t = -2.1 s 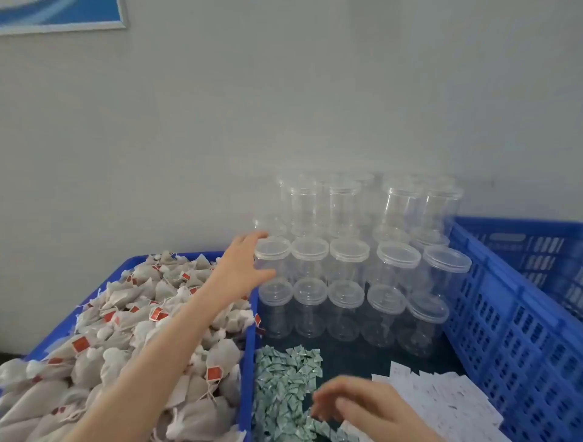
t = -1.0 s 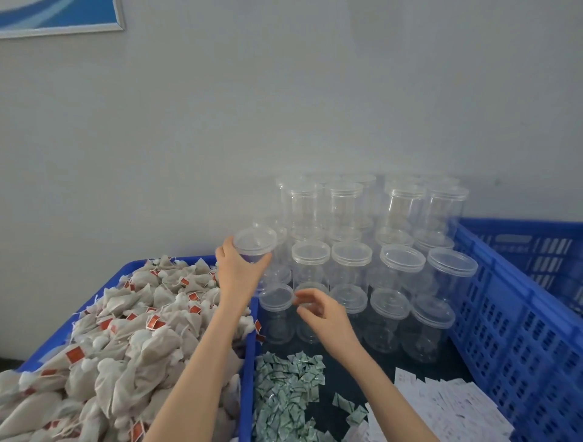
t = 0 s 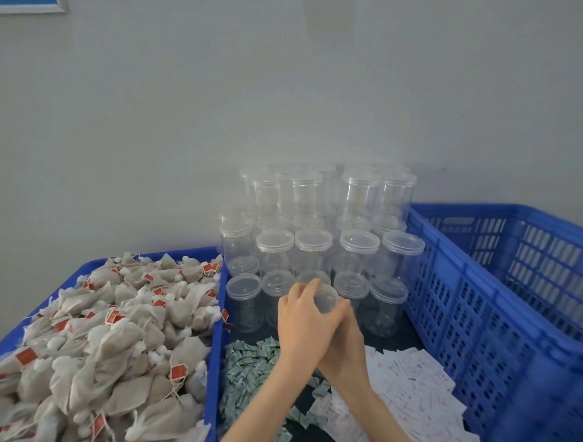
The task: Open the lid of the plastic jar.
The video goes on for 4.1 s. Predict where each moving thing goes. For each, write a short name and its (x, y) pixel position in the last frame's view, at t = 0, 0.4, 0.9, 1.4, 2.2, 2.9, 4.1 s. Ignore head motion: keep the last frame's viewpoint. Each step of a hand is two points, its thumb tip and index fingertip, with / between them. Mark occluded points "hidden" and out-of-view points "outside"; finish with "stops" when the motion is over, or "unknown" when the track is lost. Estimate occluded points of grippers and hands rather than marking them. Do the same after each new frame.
clear plastic jar: (319, 326) (316, 341) (315, 337) (319, 340) (320, 337) (317, 328) (316, 330)
left hand: (346, 299)/(319, 272) (336, 319)/(329, 277) (328, 313)/(319, 269) (325, 329)/(317, 278) (321, 336)/(322, 279) (326, 289)/(295, 283) (334, 298)/(302, 280)
right hand: (304, 336)/(321, 303) (292, 347)/(315, 301) (294, 342)/(317, 299) (300, 349)/(321, 307) (297, 341)/(323, 300) (288, 338)/(319, 295) (294, 342)/(328, 301)

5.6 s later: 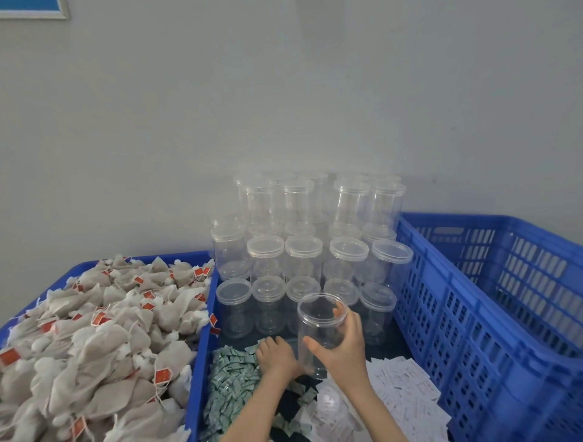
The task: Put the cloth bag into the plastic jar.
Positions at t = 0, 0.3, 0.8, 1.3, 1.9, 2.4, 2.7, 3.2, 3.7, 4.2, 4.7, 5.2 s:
clear plastic jar: (320, 337) (302, 309) (235, 316) (228, 336) (231, 349) (236, 350) (232, 352) (238, 352) (232, 355) (233, 358) (245, 354) (245, 354)
white cloth bag with red tag: hidden hidden hidden hidden (225, 293) (230, 359) (227, 366) (232, 366) (227, 369) (229, 372) hidden hidden
white cloth bag with red tag: hidden hidden hidden hidden hidden hidden hidden hidden hidden (221, 302) (246, 362) (249, 362)
left hand: (309, 363)/(275, 339) (276, 318)/(264, 314) (178, 321)/(177, 314) (179, 294)/(183, 283) (220, 285)/(228, 277) (191, 311)/(198, 300) (194, 318)/(195, 306) (175, 301)/(180, 297) (174, 308)/(172, 302) (221, 282)/(226, 283) (209, 304)/(218, 299) (200, 303)/(200, 305)
right hand: (301, 342)/(329, 302) (279, 314)/(310, 278) (216, 326)/(244, 282) (207, 350)/(233, 302) (212, 363)/(240, 313) (217, 368)/(243, 315) (213, 372)/(240, 319) (220, 371)/(248, 319) (213, 378)/(242, 322) (214, 379)/(242, 324) (225, 376)/(253, 323) (226, 377)/(252, 323)

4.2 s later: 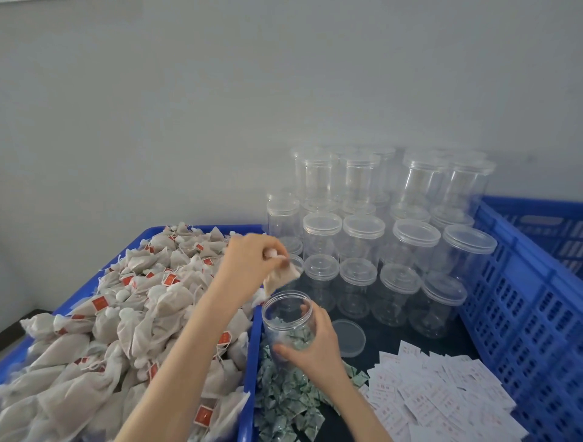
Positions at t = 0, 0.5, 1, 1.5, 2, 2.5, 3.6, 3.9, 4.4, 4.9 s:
clear plastic jar: (289, 332) (301, 329) (301, 329) (302, 329) (297, 328) (298, 323) (286, 323) (291, 320) (292, 318) (298, 319)
white cloth bag with red tag: (281, 275) (302, 338) (304, 337) hidden hidden hidden hidden hidden hidden hidden
white cloth bag with red tag: hidden hidden hidden (303, 314) (293, 326) (292, 322) (280, 320) hidden hidden hidden
white cloth bag with red tag: hidden hidden hidden hidden hidden hidden (278, 256) (293, 311) (296, 311) (303, 312)
left hand: (281, 256)/(286, 257) (265, 276)/(273, 272) (256, 274)/(256, 276) (303, 309)/(305, 303) (266, 268)/(269, 264) (242, 271)/(241, 270) (269, 246)/(272, 234) (289, 298)/(293, 306) (264, 262)/(273, 262) (249, 278)/(248, 279)
right hand: (271, 349)/(298, 299) (282, 347)/(308, 299) (283, 349)/(308, 299) (283, 343)/(305, 295) (279, 348)/(304, 298) (280, 345)/(303, 297) (268, 342)/(290, 295) (271, 336)/(294, 287) (274, 333)/(300, 287) (282, 338)/(306, 292)

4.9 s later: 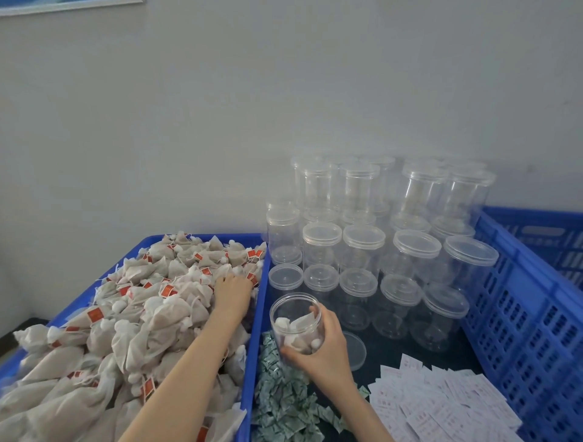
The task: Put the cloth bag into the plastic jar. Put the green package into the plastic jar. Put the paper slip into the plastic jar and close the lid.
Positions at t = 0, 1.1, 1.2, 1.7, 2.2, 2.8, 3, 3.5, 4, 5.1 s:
clear plastic jar: (297, 332) (304, 342) (311, 342) (343, 352) (372, 364) (371, 369) (374, 370) (397, 375) (423, 369) (425, 370)
white cloth bag with red tag: hidden (305, 330) (311, 332) (346, 344) (374, 357) (374, 363) (377, 366) (398, 369) (424, 363) (423, 363)
small green packet: hidden hidden hidden hidden hidden (346, 306) (376, 349) (394, 364) (423, 357) (425, 358)
left hand: (247, 289)/(247, 289) (311, 314)/(318, 313) (316, 315)/(324, 318) (339, 308)/(348, 309) (295, 359)/(302, 354) (344, 306)/(342, 299) (370, 339)/(375, 338) (350, 316)/(355, 310) (382, 381)/(380, 386) (368, 329)/(376, 326)
right hand: (281, 352)/(306, 304) (282, 353)/(309, 306) (287, 351)/(317, 307) (320, 360)/(352, 317) (349, 377)/(381, 331) (350, 385)/(379, 335) (350, 382)/(380, 336) (370, 391)/(402, 343) (400, 379)/(433, 338) (400, 383)/(434, 339)

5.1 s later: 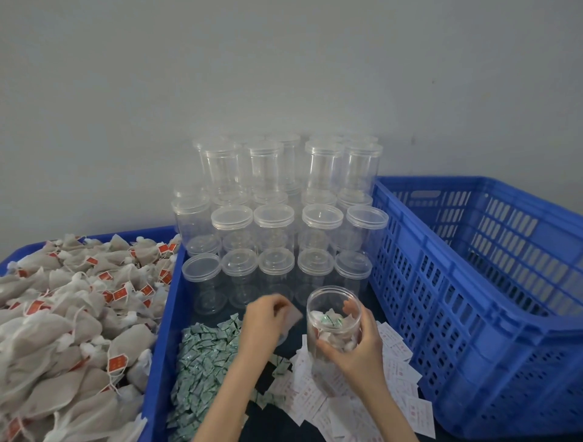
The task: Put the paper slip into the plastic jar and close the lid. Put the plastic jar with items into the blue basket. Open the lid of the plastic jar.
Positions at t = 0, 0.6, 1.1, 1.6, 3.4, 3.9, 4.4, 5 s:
clear plastic jar: (333, 331) (323, 327) (316, 299) (376, 210) hidden hidden hidden hidden
white paper slip: (290, 318) (323, 319) (325, 292) (387, 201) hidden hidden hidden hidden
clear plastic jar: (235, 237) (235, 237) (235, 237) (235, 237) (235, 237) (235, 237) (235, 237) (220, 235)
clear round jar lid: (232, 217) (232, 217) (232, 217) (232, 217) (232, 217) (232, 217) (232, 216) (216, 211)
left hand: (284, 305)/(291, 300) (317, 294)/(321, 291) (326, 313)/(313, 264) (394, 225)/(382, 171) (323, 274)/(332, 268) (262, 257)/(265, 245) (244, 243)/(207, 220) (233, 238)/(195, 221)
right hand: (313, 347)/(340, 301) (296, 340)/(326, 296) (310, 320)/(328, 261) (351, 198)/(387, 158) unknown

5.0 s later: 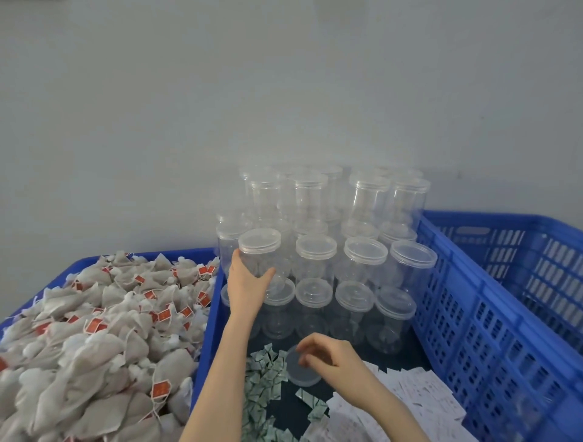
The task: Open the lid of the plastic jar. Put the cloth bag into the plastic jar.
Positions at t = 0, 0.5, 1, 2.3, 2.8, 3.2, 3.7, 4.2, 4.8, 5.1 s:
clear plastic jar: (261, 263) (264, 273) (316, 346) (317, 346) (317, 352) (315, 352) (319, 354) (314, 352) (379, 356) (372, 362)
clear round jar lid: (260, 240) (259, 236) (316, 301) (319, 304) (317, 313) (312, 311) (317, 312) (297, 288) (311, 358) (311, 356)
left hand: (274, 267)/(238, 247) (273, 271)/(237, 241) (310, 325)/(293, 288) (323, 322)/(300, 267) (342, 327)/(303, 267) (339, 321)/(302, 281) (344, 326)/(311, 286) (321, 292)/(287, 265) (332, 375)/(308, 340) (332, 373)/(306, 333)
right hand: (307, 355)/(296, 354) (313, 310)/(312, 293) (302, 364)/(314, 304) (298, 357)/(324, 303) (296, 367)/(321, 312) (293, 367)/(324, 308) (300, 370)/(332, 312) (293, 370)/(328, 312) (351, 369)/(392, 322) (346, 380)/(386, 332)

